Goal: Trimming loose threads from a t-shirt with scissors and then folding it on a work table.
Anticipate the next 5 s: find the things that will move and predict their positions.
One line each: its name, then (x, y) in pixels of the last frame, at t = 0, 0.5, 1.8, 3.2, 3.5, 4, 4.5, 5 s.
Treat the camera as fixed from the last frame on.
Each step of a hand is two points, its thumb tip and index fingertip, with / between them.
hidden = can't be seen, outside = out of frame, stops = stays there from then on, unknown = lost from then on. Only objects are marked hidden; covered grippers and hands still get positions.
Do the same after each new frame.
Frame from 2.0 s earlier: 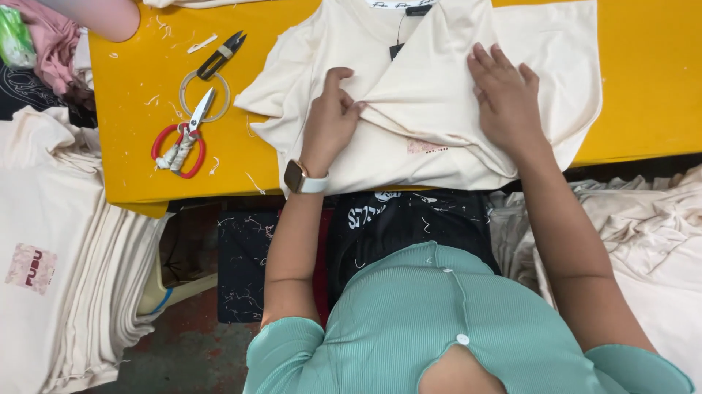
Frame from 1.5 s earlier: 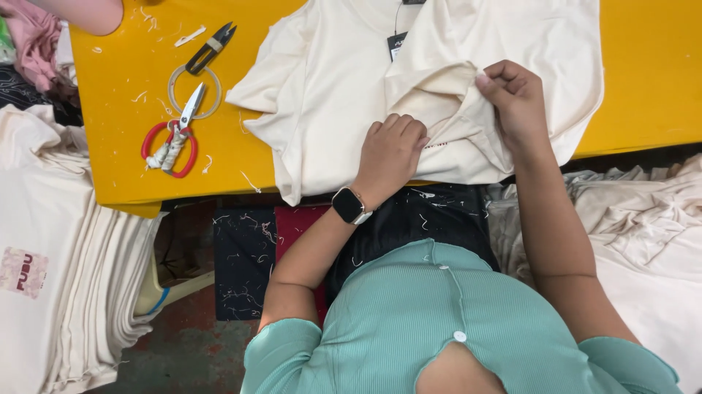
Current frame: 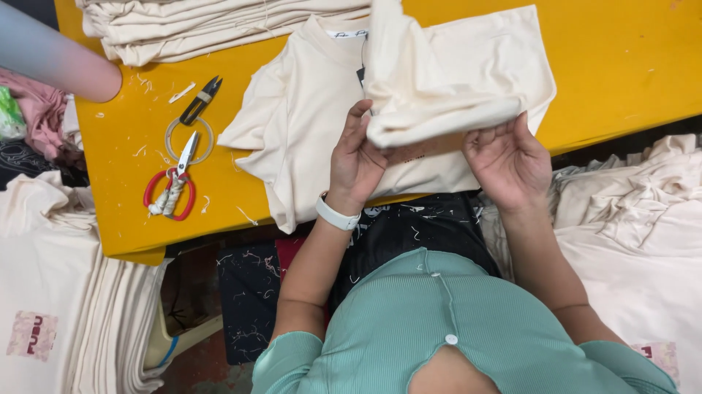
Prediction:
cream t-shirt with pink logo: (389, 115) (383, 115) (382, 117) (375, 115) stops
red-handled scissors: (179, 175) (179, 175) (179, 175) (395, 152) (417, 150) (430, 148) (434, 149) (438, 145)
left hand: (364, 120)/(365, 107) (355, 129)/(362, 96) (402, 171)/(414, 149) (393, 182)/(391, 152) (414, 184)/(412, 151) (421, 180)/(422, 147) (421, 181)/(426, 150) (427, 177)/(430, 141)
right hand: (526, 117)/(516, 110) (537, 113)/(527, 89) (553, 123)/(565, 58) (455, 118)/(488, 64) (467, 120)/(503, 66) (462, 127)/(505, 73) (465, 123)/(502, 76) (474, 117)/(510, 74)

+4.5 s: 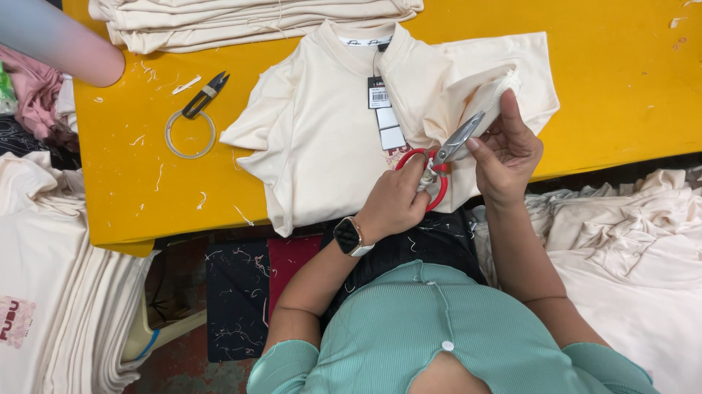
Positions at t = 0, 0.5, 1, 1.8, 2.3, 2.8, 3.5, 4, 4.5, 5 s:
left hand: (421, 192)/(429, 161) (428, 188)/(434, 153) (426, 188)/(436, 155) (430, 183)/(440, 152) (422, 188)/(430, 160) (430, 188)/(434, 151) (418, 191)/(426, 160) (428, 186)/(435, 148) stops
right hand: (469, 139)/(511, 97) (478, 134)/(518, 96) (476, 133)/(515, 92) (469, 139)/(509, 97) (480, 131)/(506, 98) (473, 134)/(512, 94) (482, 128)/(511, 88) (477, 128)/(514, 84) (473, 129)/(511, 85) (471, 127)/(511, 82)

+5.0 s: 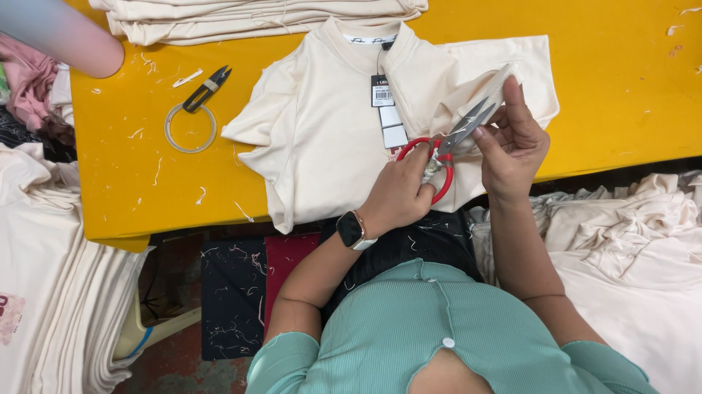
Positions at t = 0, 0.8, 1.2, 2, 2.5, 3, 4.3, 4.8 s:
cream t-shirt with pink logo: (384, 120) (383, 121) (384, 121) (383, 121) (383, 121) (383, 121) (383, 118) (454, 73)
red-handled scissors: (440, 152) (437, 153) (444, 147) (443, 149) (442, 155) (445, 147) (442, 125) (497, 106)
left hand: (424, 186)/(433, 149) (421, 184)/(431, 153) (430, 182)/(437, 148) (430, 183)/(436, 150) (427, 187)/(437, 160) (431, 183)/(439, 146) (435, 145)/(440, 124) (498, 127)/(500, 115)
right hand: (473, 127)/(515, 83) (470, 128)/(509, 86) (464, 133)/(504, 88) (467, 131)/(505, 89) (480, 127)/(509, 95) (467, 134)/(506, 90) (555, 88)/(570, 57) (560, 91)/(586, 40)

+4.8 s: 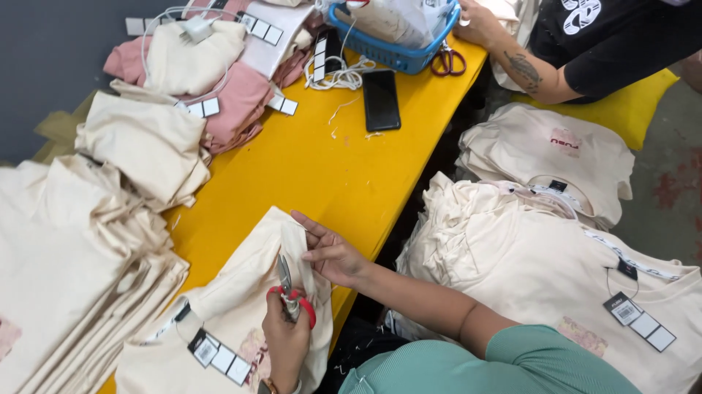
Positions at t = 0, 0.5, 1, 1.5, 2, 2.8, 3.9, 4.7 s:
cream t-shirt with pink logo: (228, 328) (252, 280) (205, 371) outside (222, 384) (223, 389) outside outside
red-handled scissors: (288, 293) (277, 295) (215, 325) (203, 377) (232, 368) (275, 380) outside outside
left hand: (304, 302)/(297, 296) (288, 308)/(283, 301) (252, 312)/(228, 315) (246, 363)/(223, 370) (260, 366)/(234, 359) outside/(273, 388) outside outside
right hand: (306, 258)/(293, 215) (317, 205)/(302, 174) (281, 225)/(262, 193) (265, 285)/(255, 226) (272, 339)/(256, 324) (270, 344)/(253, 306) (271, 317)/(246, 285) (272, 308)/(249, 273)

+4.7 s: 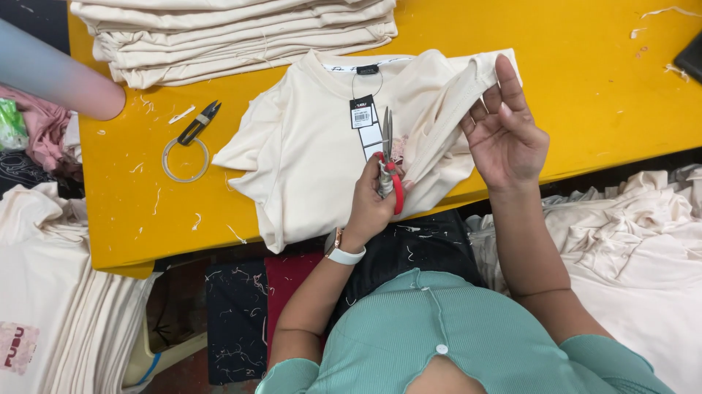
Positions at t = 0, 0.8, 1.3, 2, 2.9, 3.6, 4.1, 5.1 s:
cream t-shirt with pink logo: (367, 142) (355, 143) (371, 143) (364, 139) (380, 139) (364, 128) (377, 141) (390, 142)
red-handled scissors: (388, 166) (455, 103) (368, 135) (398, 152) (167, 172) stops
left hand: (412, 184)/(398, 167) (453, 112)/(447, 99) (350, 155)/(354, 135) (389, 173)/(389, 151) (235, 157)/(221, 145) (187, 121)/(182, 94) (336, 96)/(338, 75) (336, 188)/(345, 170)
right hand: (501, 109)/(500, 61) (444, 125)/(479, 72) (444, 134)/(479, 73) (443, 135)/(474, 82) (503, 81)/(495, 69) (259, 173)/(266, 95) unknown

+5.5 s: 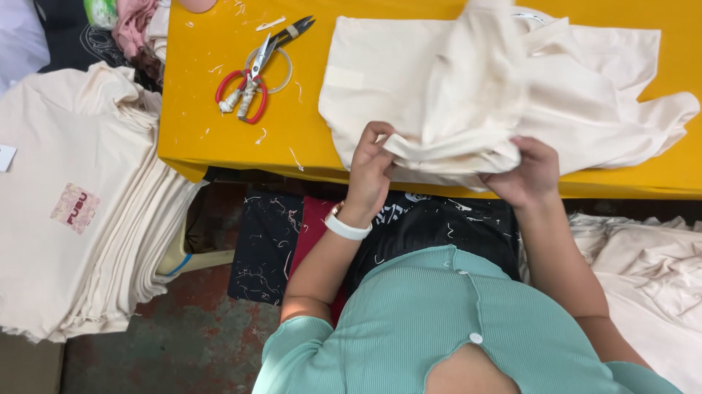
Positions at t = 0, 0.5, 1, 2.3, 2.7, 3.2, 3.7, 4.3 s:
cream t-shirt with pink logo: (494, 98) (497, 98) (501, 99) (509, 98) (516, 80) (493, 86) (517, 93) (528, 93)
red-handled scissors: (251, 80) (251, 80) (251, 80) (251, 80) (251, 80) (246, 78) (372, 109) (478, 80)
left hand: (391, 143)/(388, 135) (386, 114)/(396, 76) (425, 136)/(439, 90) (475, 196)/(487, 204) (488, 85)/(505, 42) (246, 93)/(236, 94) (388, 134)/(381, 113) (482, 97)/(475, 81)
right hand: (516, 140)/(496, 130) (584, 122)/(569, 100) (612, 111)/(566, 83) (592, 97)/(583, 86) (548, 62)/(539, 54) (558, 68)/(572, 43) (517, 92)/(557, 56) (487, 102)/(512, 72)

